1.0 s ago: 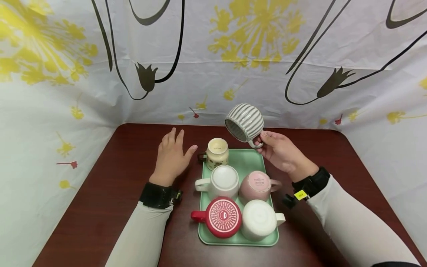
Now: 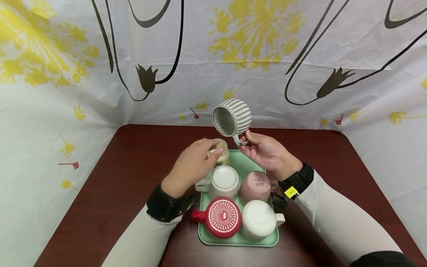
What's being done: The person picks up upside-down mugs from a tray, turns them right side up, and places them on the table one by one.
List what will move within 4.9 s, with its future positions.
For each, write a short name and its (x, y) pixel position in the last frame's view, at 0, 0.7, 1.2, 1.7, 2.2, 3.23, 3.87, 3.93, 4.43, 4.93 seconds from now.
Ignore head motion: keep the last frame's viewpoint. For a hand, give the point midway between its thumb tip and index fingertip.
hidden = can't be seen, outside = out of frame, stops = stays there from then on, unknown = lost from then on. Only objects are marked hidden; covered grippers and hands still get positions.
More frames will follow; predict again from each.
gray and white striped mug: (232, 118) (227, 113) (231, 120) (219, 115) (193, 120) (188, 130) stops
left hand: (223, 147) (229, 137) (227, 140) (214, 133) (190, 134) (184, 142) (184, 137) (184, 137) (181, 134) (196, 136)
right hand: (247, 132) (232, 133) (227, 145) (231, 147) (265, 148) unknown

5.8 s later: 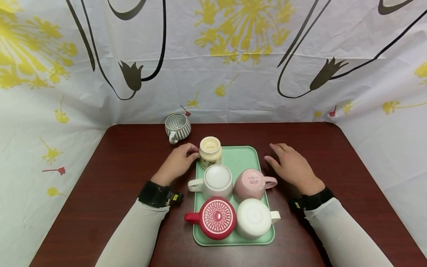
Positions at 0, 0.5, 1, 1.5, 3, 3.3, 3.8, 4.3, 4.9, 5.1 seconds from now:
cream mug with brown cartoon print: (210, 151) (211, 151) (212, 151) (211, 150) (226, 130) (226, 130) (230, 128) (231, 121) stops
left hand: (200, 153) (201, 157) (202, 159) (202, 156) (217, 143) (219, 143) (224, 142) (233, 142) (238, 144) (237, 147)

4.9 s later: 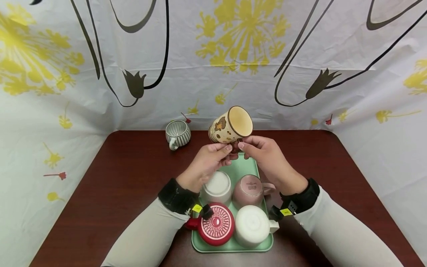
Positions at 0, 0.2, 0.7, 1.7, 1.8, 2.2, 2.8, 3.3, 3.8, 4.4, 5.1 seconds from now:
cream mug with brown cartoon print: (231, 125) (230, 126) (230, 130) (226, 123) (225, 121) (217, 121) (210, 130) (207, 121) (200, 127) stops
left hand: (236, 149) (236, 152) (236, 156) (203, 154) (198, 156) (190, 160) stops
right hand: (241, 146) (240, 146) (239, 149) (233, 140) (232, 136) (220, 131) (214, 136) (211, 125) (203, 132) (200, 136) (214, 131)

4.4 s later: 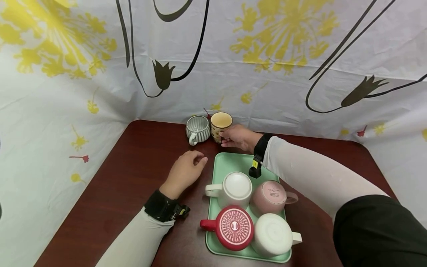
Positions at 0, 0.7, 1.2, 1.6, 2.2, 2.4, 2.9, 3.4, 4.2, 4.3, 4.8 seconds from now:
right hand: (222, 135) (238, 130) (270, 133) (292, 152) (308, 173) (304, 178) (293, 194) (292, 198) (291, 198) (291, 198) (292, 202)

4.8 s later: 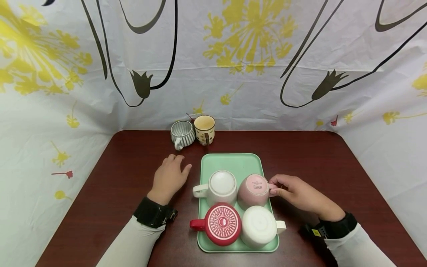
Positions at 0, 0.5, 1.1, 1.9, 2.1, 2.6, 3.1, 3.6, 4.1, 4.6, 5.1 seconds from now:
pink mug: (254, 191) (255, 189) (261, 178) (257, 154) (255, 153) (250, 145) (239, 124) (231, 122) (236, 127) (235, 127) (228, 124)
left hand: (188, 162) (188, 163) (189, 164) (189, 162) (190, 162) (204, 158) (238, 154) (238, 148) (238, 147) (234, 142) (226, 136)
right hand: (273, 193) (274, 188) (281, 177) (271, 168) (270, 166) (264, 158) (252, 141) (240, 140) (235, 155) (247, 153) (278, 163)

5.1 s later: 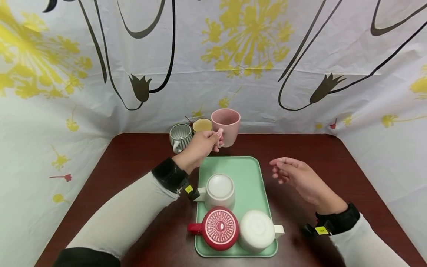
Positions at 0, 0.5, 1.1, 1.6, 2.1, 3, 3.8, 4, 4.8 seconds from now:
pink mug: (225, 127) (226, 132) (225, 136) (227, 136) stops
left hand: (224, 138) (224, 140) (225, 141) (224, 145) (228, 146) (222, 150) (211, 163) (209, 166) (210, 180)
right hand: (276, 166) (280, 172) (276, 177) (276, 178) stops

